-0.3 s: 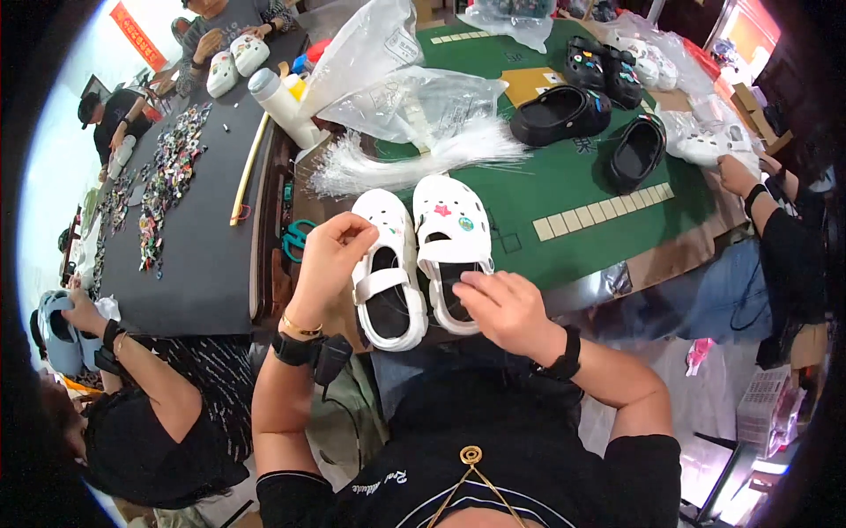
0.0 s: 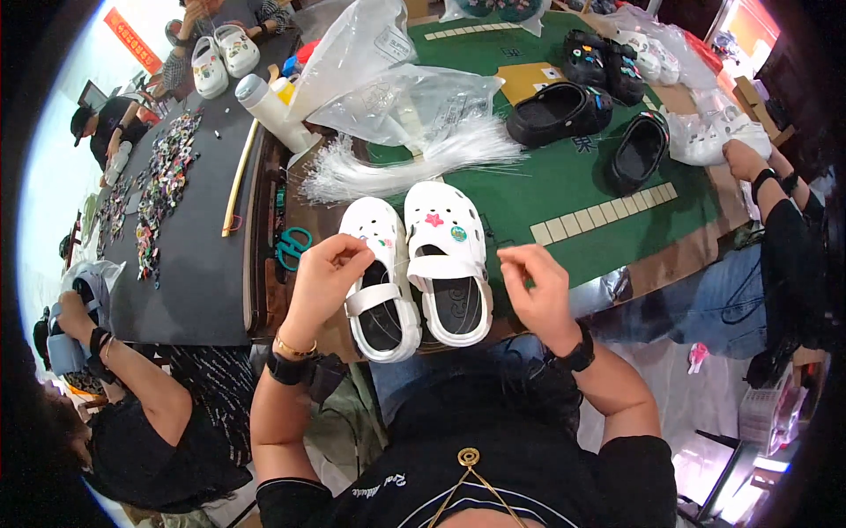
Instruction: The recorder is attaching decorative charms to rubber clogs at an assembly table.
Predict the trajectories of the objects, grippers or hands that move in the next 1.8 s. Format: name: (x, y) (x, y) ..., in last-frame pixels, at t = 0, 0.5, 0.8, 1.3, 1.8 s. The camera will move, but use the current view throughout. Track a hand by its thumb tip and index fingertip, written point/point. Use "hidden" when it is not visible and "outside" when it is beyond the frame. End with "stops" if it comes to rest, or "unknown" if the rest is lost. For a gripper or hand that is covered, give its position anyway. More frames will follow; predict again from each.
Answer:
thin clear plastic tag tie: (399, 306) (413, 302) stops
right hand: (507, 266)/(505, 255) (468, 242)/(481, 245) (476, 245)/(482, 249) (475, 237)/(475, 217) (473, 231)/(471, 225)

